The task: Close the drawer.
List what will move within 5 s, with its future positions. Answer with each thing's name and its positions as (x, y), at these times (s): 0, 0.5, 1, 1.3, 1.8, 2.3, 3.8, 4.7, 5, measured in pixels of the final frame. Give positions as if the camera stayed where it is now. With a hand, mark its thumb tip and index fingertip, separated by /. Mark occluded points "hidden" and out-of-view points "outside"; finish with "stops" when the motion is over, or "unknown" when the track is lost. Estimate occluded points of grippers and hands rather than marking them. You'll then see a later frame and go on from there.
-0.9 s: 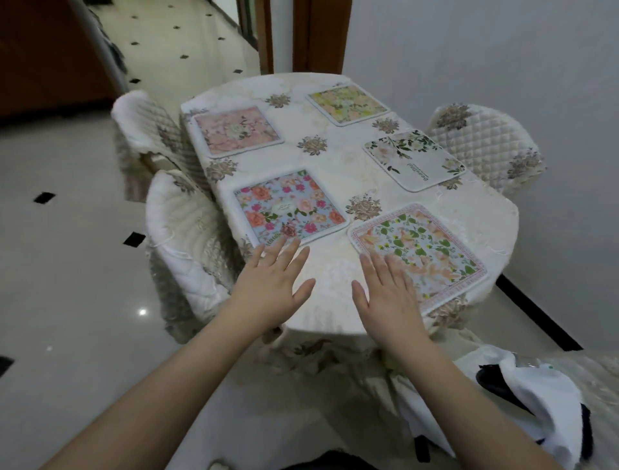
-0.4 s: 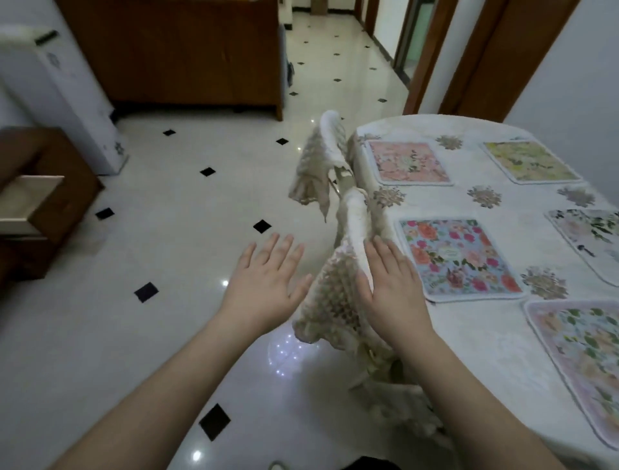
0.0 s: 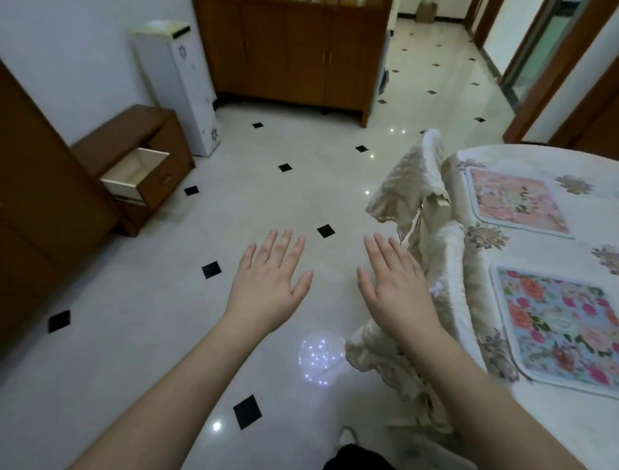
left hand: (308, 271)/(300, 233) (275, 202)/(262, 176) (194, 166)/(181, 146) (188, 147)/(177, 129) (216, 118)/(207, 107) (196, 102)/(186, 99) (140, 107)/(125, 103) (134, 140)/(118, 136) (144, 159)/(132, 155)
right hand: (363, 269)/(370, 241) (311, 200)/(313, 182) (220, 167)/(226, 156) (208, 149)/(215, 142) (240, 121)/(244, 118) (215, 104)/(217, 102) (154, 94)/(148, 91) (146, 130)/(139, 125) (154, 149)/(149, 145)

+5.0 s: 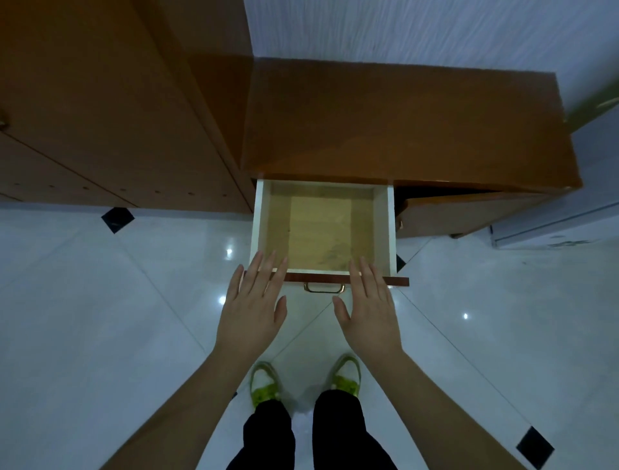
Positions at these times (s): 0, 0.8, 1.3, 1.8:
wooden drawer with white sides: (326, 233) (326, 233) (326, 211) (328, 194)
left hand: (281, 295)/(280, 258) (260, 277)/(276, 276) (252, 231)/(275, 234) (260, 188)/(274, 193)
right hand: (336, 294)/(354, 262) (351, 287)/(364, 270) (361, 236)/(358, 227) (376, 191)/(365, 195)

